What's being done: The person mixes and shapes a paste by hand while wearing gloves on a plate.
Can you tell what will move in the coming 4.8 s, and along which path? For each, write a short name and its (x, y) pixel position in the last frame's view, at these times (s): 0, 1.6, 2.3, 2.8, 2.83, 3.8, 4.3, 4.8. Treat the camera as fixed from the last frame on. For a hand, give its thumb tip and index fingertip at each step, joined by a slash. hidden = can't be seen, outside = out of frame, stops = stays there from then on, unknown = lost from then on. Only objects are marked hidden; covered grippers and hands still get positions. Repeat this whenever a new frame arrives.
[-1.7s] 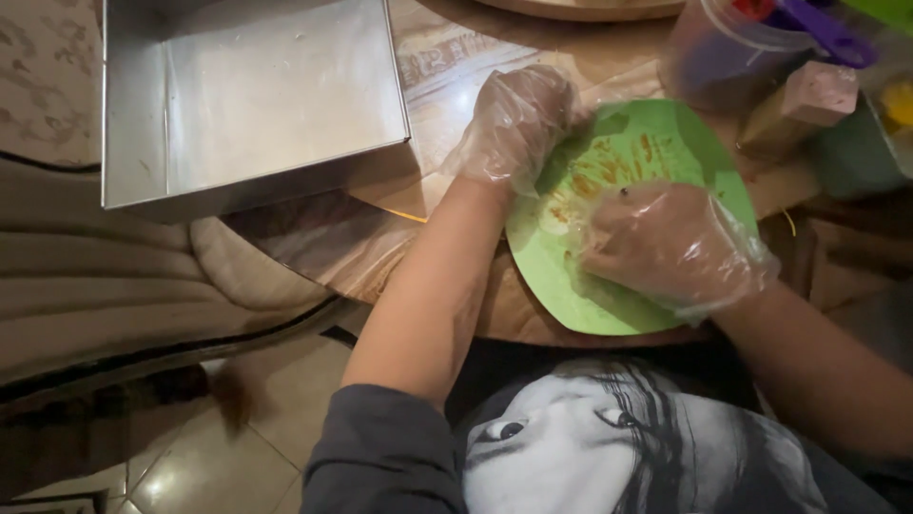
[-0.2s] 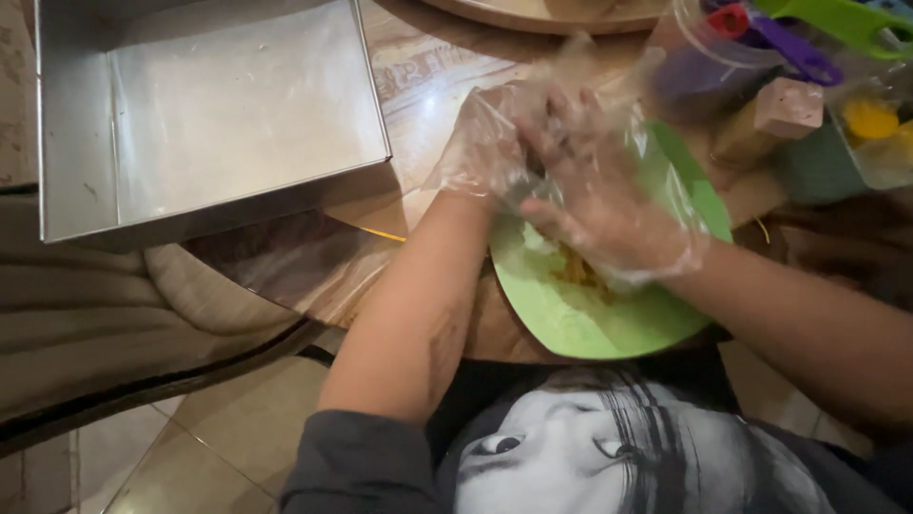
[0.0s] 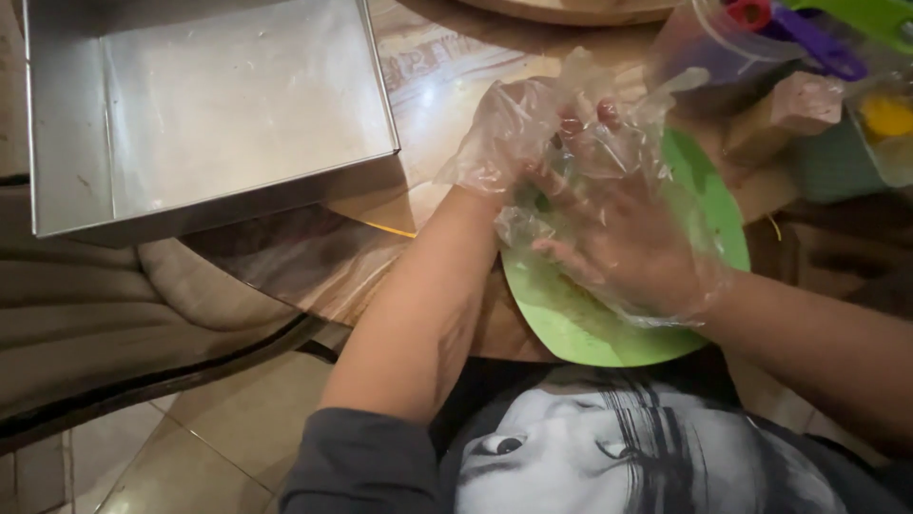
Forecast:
green plastic plate: (625, 246) (686, 294) (592, 206) (589, 212) (590, 213) (578, 213) (577, 217) (588, 207)
lump of brown paste: hidden (679, 309) (679, 309) (565, 244) (563, 245) (582, 208) (574, 218) (552, 224)
left hand: (556, 82)/(553, 72) (671, 265)/(671, 257) (520, 120)/(494, 108) (548, 110)/(521, 103) (547, 110)/(520, 103) (543, 101)/(504, 104) (547, 104)/(506, 111) (547, 94)/(518, 101)
right hand: (524, 246)/(527, 167) (795, 113)/(828, 134) (686, 294)/(618, 247) (539, 266)/(530, 236) (540, 266)/(531, 237) (620, 161)/(633, 138) (608, 279)/(544, 167) (580, 251)/(548, 189)

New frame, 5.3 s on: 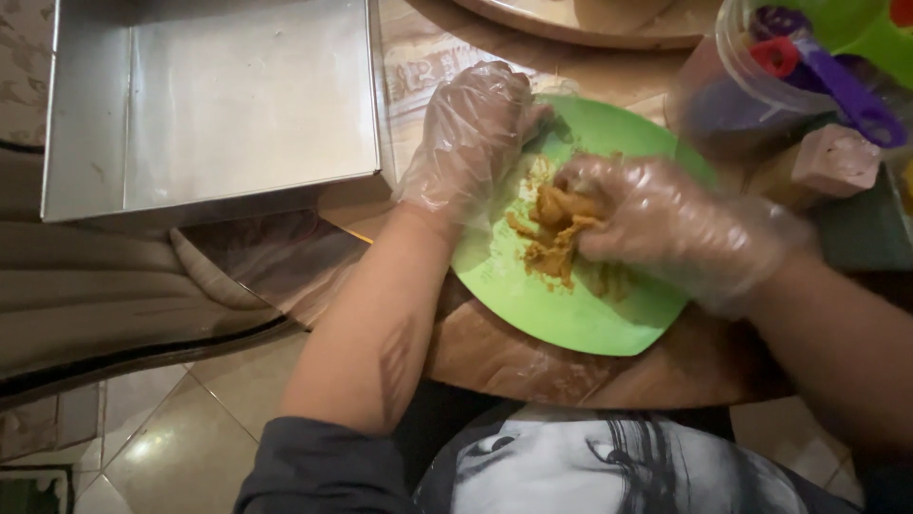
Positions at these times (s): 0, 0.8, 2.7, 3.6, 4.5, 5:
green plastic plate: (582, 226) (581, 229) (590, 225) (598, 227) (601, 228) (607, 227)
lump of brown paste: (561, 226) (534, 236) (533, 243) (533, 243) (533, 243) (547, 239)
left hand: (554, 112)/(525, 103) (554, 110)/(514, 126) (564, 113)/(529, 124) (558, 101)/(523, 126) (565, 104)/(527, 115) (569, 105)/(529, 120)
right hand: (578, 247)/(545, 205) (572, 265)/(567, 178) (615, 275)/(603, 276) (664, 292)/(632, 300) (621, 215)/(585, 183) (632, 253)/(604, 233)

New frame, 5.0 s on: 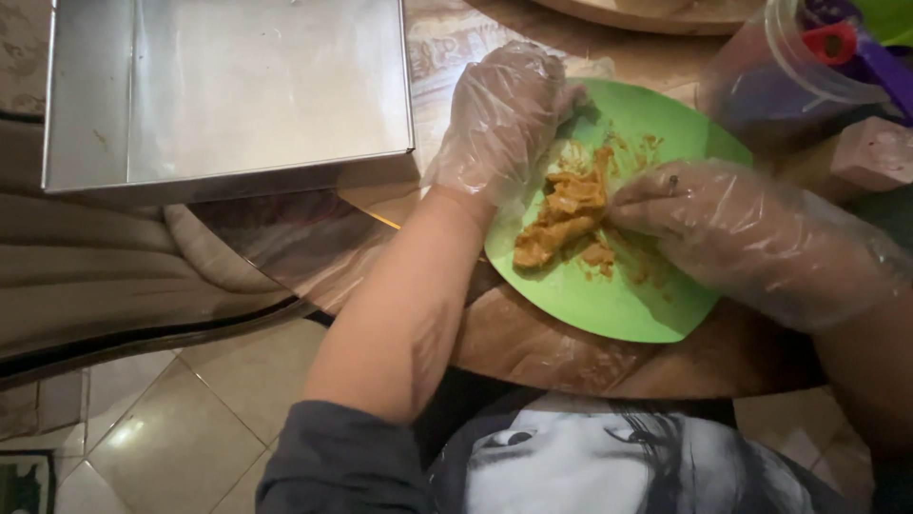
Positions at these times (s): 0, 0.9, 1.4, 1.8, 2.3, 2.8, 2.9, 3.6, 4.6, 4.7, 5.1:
green plastic plate: (616, 210) (636, 199) (633, 200) (641, 192) (648, 187) (640, 185) (638, 187) (638, 187) (642, 210) stops
lump of brown paste: (564, 217) (578, 205) (577, 209) (577, 209) (578, 209) (589, 217) stops
left hand: (584, 85)/(543, 100) (611, 93)/(548, 79) (610, 89)/(555, 83) (625, 93)/(562, 86) (616, 71)/(566, 83) (611, 76)/(557, 92) (606, 74)/(562, 92) (604, 69)/(561, 79) (625, 93)/(580, 74) (619, 82)/(575, 68) (612, 85)/(584, 62)
right hand: (641, 235)/(614, 215) (650, 246)/(610, 234) (633, 260)/(619, 256) (654, 271)/(638, 265) (649, 221)/(607, 204) (626, 128)/(614, 142) (626, 129)/(618, 153) (655, 170)/(659, 211) (695, 257)/(661, 265) (683, 291)/(657, 264) (701, 291)/(660, 298)

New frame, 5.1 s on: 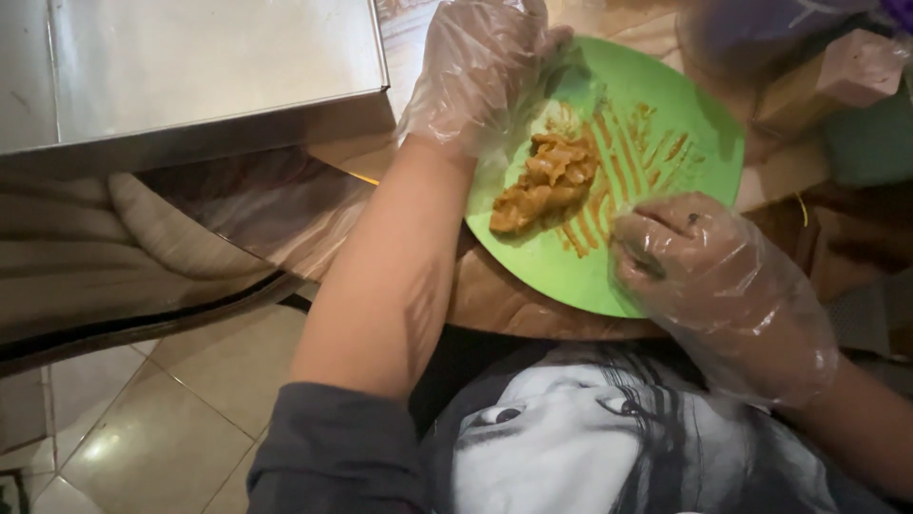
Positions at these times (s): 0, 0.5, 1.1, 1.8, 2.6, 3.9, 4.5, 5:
green plastic plate: (605, 177) (603, 172) (594, 173) (598, 167) (602, 170) (589, 153) (572, 154) (587, 142)
left hand: (574, 43)/(543, 18) (571, 34)/(531, 42) (567, 28)/(520, 57) (568, 30)/(516, 39) (569, 30)/(521, 50) (480, 65)/(485, 52) (547, 23)/(538, 54) outside/(527, 2)
right hand: (674, 252)/(634, 263) (636, 267)/(623, 258) (638, 158)/(603, 164) (633, 156)/(595, 141) (614, 211)/(604, 202) (630, 120)/(645, 106) (573, 74)/(569, 93) (634, 122)/(623, 121)

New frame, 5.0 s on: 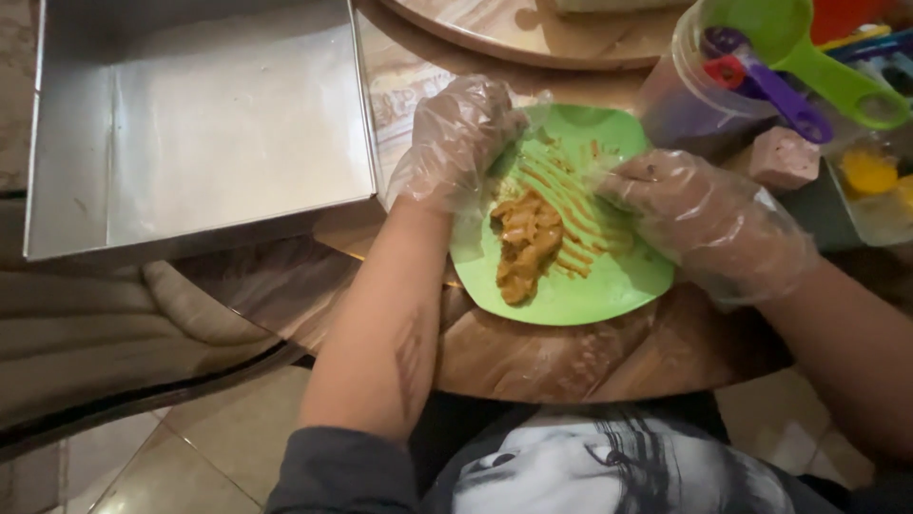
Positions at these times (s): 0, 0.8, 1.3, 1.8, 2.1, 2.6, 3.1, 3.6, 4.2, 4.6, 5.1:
green plastic plate: (564, 216) (571, 213) (575, 209) (573, 207) (573, 199) (562, 217) (550, 242) (545, 251) (560, 265) (560, 259) (559, 256)
left hand: (518, 101)/(502, 108) (514, 134)/(511, 114) (503, 148)/(524, 98) (520, 108)/(499, 97) (497, 119)/(502, 121) (518, 122)/(510, 121) (504, 125)/(501, 148) (496, 142)/(485, 154) (511, 145)/(498, 146) (503, 148)/(491, 145) (506, 142)/(501, 145)
right hand: (609, 193)/(601, 190) (616, 250)/(599, 243) (620, 249)/(581, 227) (613, 263)/(580, 248) (608, 253)/(575, 240) (584, 260)/(561, 276) (584, 273)/(575, 289) (595, 297)/(587, 294) (593, 306)/(588, 284) (599, 287)/(603, 289) (589, 289)/(601, 292)

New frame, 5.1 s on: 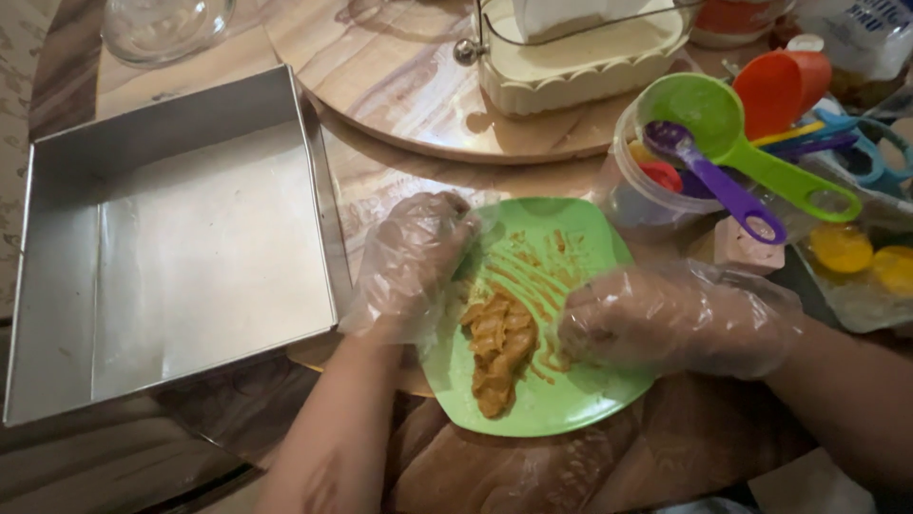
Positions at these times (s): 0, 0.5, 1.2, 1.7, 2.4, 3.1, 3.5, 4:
green plastic plate: (536, 317) (530, 306) (538, 304) (535, 302) (532, 299) (527, 302) (534, 300) (538, 299)
lump of brown paste: (499, 350) (475, 353) (486, 344) (502, 332) (532, 285) (510, 231) stops
left hand: (471, 217)/(470, 216) (479, 206)/(471, 207) (481, 205)/(471, 206) (479, 200)/(470, 204) (475, 199)/(461, 210) (477, 200)/(470, 214) (476, 200)/(466, 214) (464, 199)/(461, 214)
right hand: (568, 349)/(581, 349) (519, 332)/(493, 315) (478, 374)/(473, 340) (483, 348)/(490, 327) (507, 298)/(502, 262) (504, 328)/(476, 314) (500, 339)/(483, 324) (525, 352)/(495, 328)

